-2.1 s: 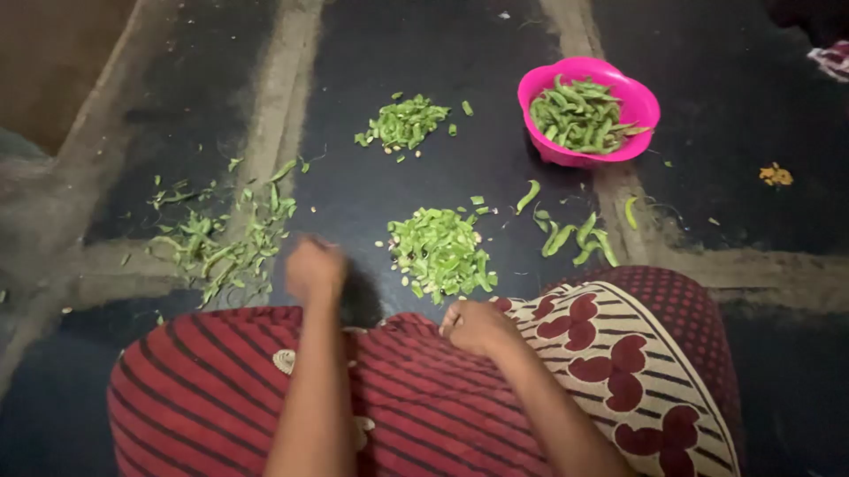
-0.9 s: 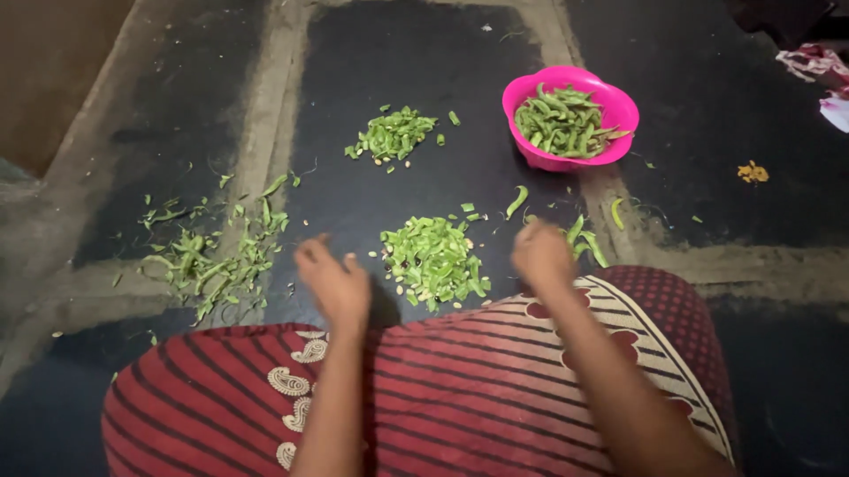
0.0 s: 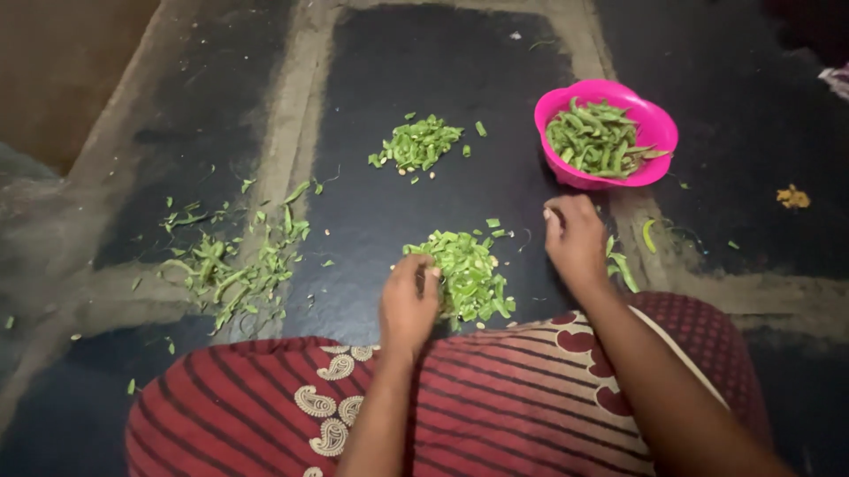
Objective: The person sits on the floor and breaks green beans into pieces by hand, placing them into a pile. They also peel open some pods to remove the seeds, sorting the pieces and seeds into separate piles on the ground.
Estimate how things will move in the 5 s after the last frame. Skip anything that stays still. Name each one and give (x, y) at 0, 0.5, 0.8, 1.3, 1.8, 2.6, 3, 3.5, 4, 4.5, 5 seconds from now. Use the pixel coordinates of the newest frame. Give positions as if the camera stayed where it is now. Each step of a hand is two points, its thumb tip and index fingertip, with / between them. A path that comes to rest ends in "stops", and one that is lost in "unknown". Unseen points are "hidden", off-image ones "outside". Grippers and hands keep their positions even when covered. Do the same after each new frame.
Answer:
curved green bean pod: (515, 246) (476, 287) (474, 291) (470, 311) (465, 329) (462, 298) (476, 296) (480, 283) (479, 282) (475, 283) (473, 299)
left hand: (432, 271)/(427, 261) (467, 291)/(471, 283) (470, 294)/(470, 296) (471, 349)/(474, 349) (466, 337)/(464, 336) (461, 295)/(463, 290) (468, 288)/(474, 299) (470, 278)/(489, 288) stops
right hand: (552, 214)/(551, 207) (488, 279)/(485, 274) (484, 291)/(478, 284) (487, 336)/(484, 336) (516, 284)/(510, 278) (487, 283)/(470, 262) (492, 299)/(483, 291) (500, 280)/(489, 274) (505, 270)/(496, 251) (487, 285)/(483, 269) (485, 289)/(489, 290)

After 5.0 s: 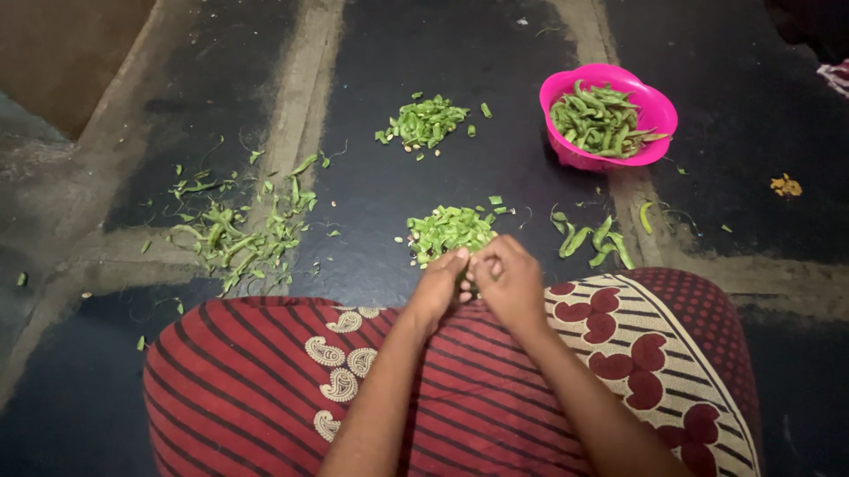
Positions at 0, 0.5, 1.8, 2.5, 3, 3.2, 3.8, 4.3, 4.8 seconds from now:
curved green bean pod: (466, 269) (411, 257) (471, 260) (468, 257) (481, 255) (484, 238) (487, 253) (472, 270) (465, 259)
left hand: (463, 253)/(479, 264) (392, 235)/(415, 245) (469, 257)/(474, 263) (462, 250)/(466, 255) (474, 254)/(481, 256) (479, 238)/(483, 239) (475, 272)/(471, 263) (470, 273)/(467, 285) (455, 267)/(458, 263)
right hand: (478, 260)/(481, 261) (544, 248)/(541, 248) (477, 265)/(477, 248) (481, 264)/(474, 252) (484, 254)/(484, 240) (493, 241)/(490, 230) (494, 270)/(490, 257) (485, 279)/(480, 270) (473, 265)/(471, 253)

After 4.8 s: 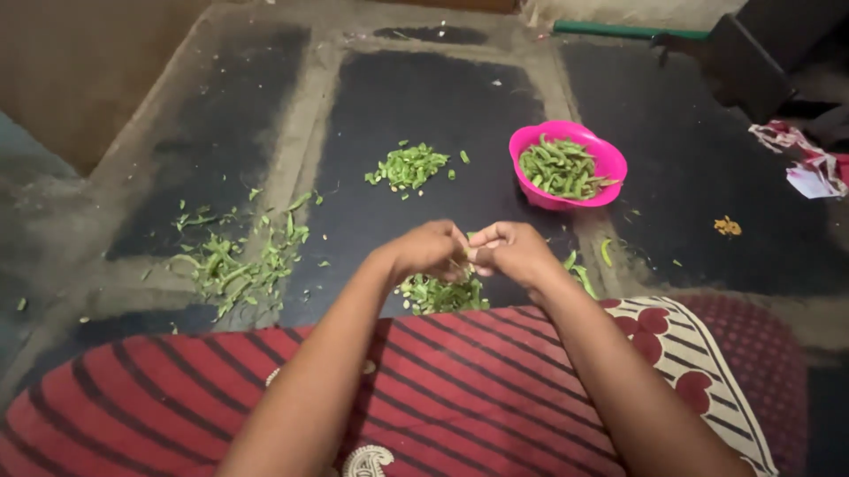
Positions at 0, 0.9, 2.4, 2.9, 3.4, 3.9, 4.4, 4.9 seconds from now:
curved green bean pod: (470, 249) (454, 259) hidden hidden hidden hidden hidden (436, 266)
left hand: (460, 256)/(464, 253) (456, 259)/(456, 261) (419, 286)/(418, 287) (440, 338)/(432, 346) (418, 251)/(417, 259) (429, 267)/(424, 271) (439, 277)/(429, 277) (439, 268)/(437, 266)
right hand: (476, 255)/(475, 245) (468, 269)/(465, 262) (479, 314)/(480, 312) (475, 365)/(477, 364) (461, 338)/(456, 340) (475, 357)/(478, 361) (464, 369)/(469, 367) (476, 255)/(464, 235)

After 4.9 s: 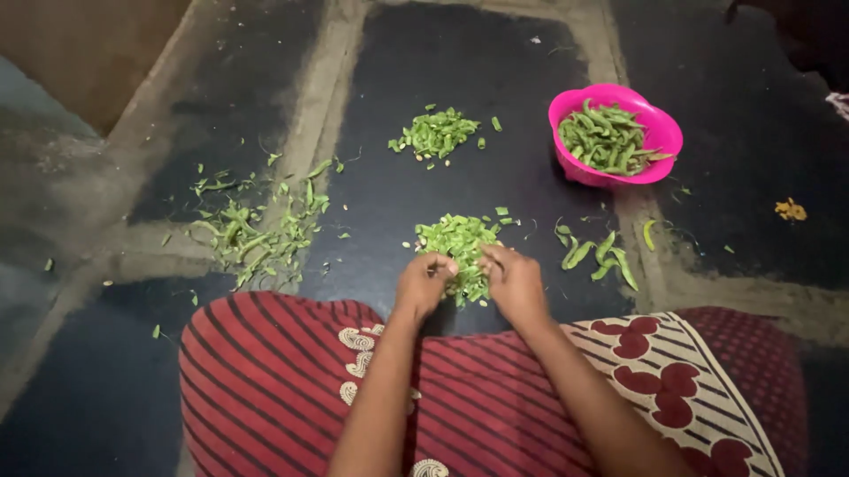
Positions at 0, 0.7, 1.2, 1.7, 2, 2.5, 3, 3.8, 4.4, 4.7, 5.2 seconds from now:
curved green bean pod: (450, 268) (461, 267) (414, 242) (458, 265) (461, 264) (442, 266) (464, 262) (458, 265) (461, 275) (459, 271) (451, 267)
left hand: (453, 270)/(451, 268) (453, 266)/(461, 263) (410, 242)/(416, 236) (473, 264)/(467, 265) (469, 266)/(464, 267) (458, 262)/(463, 269) (471, 267)/(479, 274) (468, 264)/(470, 268) (456, 265)/(462, 277) (467, 269)/(470, 282) (463, 263)/(459, 263)
right hand: (494, 262)/(481, 241) (475, 269)/(469, 256) (502, 264)/(499, 254) (484, 267)/(479, 259) (483, 269)/(478, 260) (506, 246)/(504, 239) (476, 264)/(467, 258) (479, 271)/(474, 262) (467, 275)/(470, 273) (487, 252)/(489, 249) (495, 257)/(489, 245)

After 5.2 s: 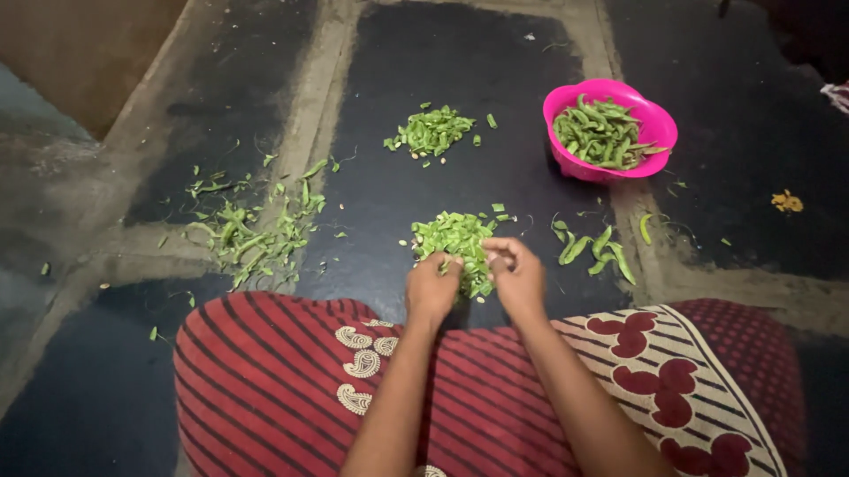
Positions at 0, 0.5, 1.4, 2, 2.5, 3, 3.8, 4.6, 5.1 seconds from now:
curved green bean pod: (447, 266) (486, 268) (463, 272) (485, 266) (469, 262) (468, 282) (461, 269) (460, 286) (454, 281)
left hand: (459, 262)/(455, 263) (341, 243)/(348, 236) (452, 265)/(467, 264) (444, 264)/(456, 254) (465, 261)/(463, 260) (455, 290)/(465, 286) (459, 272)/(456, 265) (448, 295)/(457, 286) (452, 287)/(455, 287)
right hand: (492, 256)/(485, 244) (488, 262)/(482, 252) (482, 261)/(474, 252) (489, 254)/(487, 255) (475, 263)/(474, 261) (484, 290)/(475, 287) (469, 270)/(466, 259) (475, 292)/(459, 284) (493, 260)/(479, 241)

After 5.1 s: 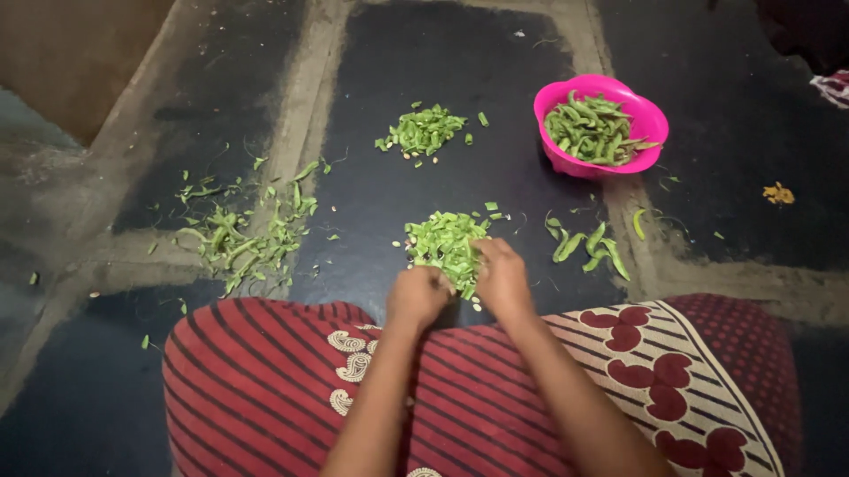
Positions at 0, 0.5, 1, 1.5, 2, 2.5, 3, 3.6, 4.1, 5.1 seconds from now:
flat green bean pod: (570, 246) (570, 246) (571, 243) (520, 251) (451, 261) (459, 263) (465, 270) (461, 276) (467, 268) (406, 264)
left hand: (445, 289)/(449, 289) (311, 253)/(310, 249) (391, 227)/(398, 230) (404, 233)/(413, 237) (444, 246)/(457, 242) (455, 256)/(453, 252) (469, 279)/(456, 273) (459, 275)/(459, 270) (464, 263)/(468, 262) (394, 249)/(407, 242)
right hand: (485, 261)/(471, 241) (497, 238)/(489, 229) (565, 254)/(579, 252) (595, 243)/(593, 239) (467, 267)/(458, 263) (469, 269)/(467, 263) (474, 270)/(471, 262) (474, 276)/(477, 274) (477, 256)/(476, 253) (589, 254)/(585, 250)

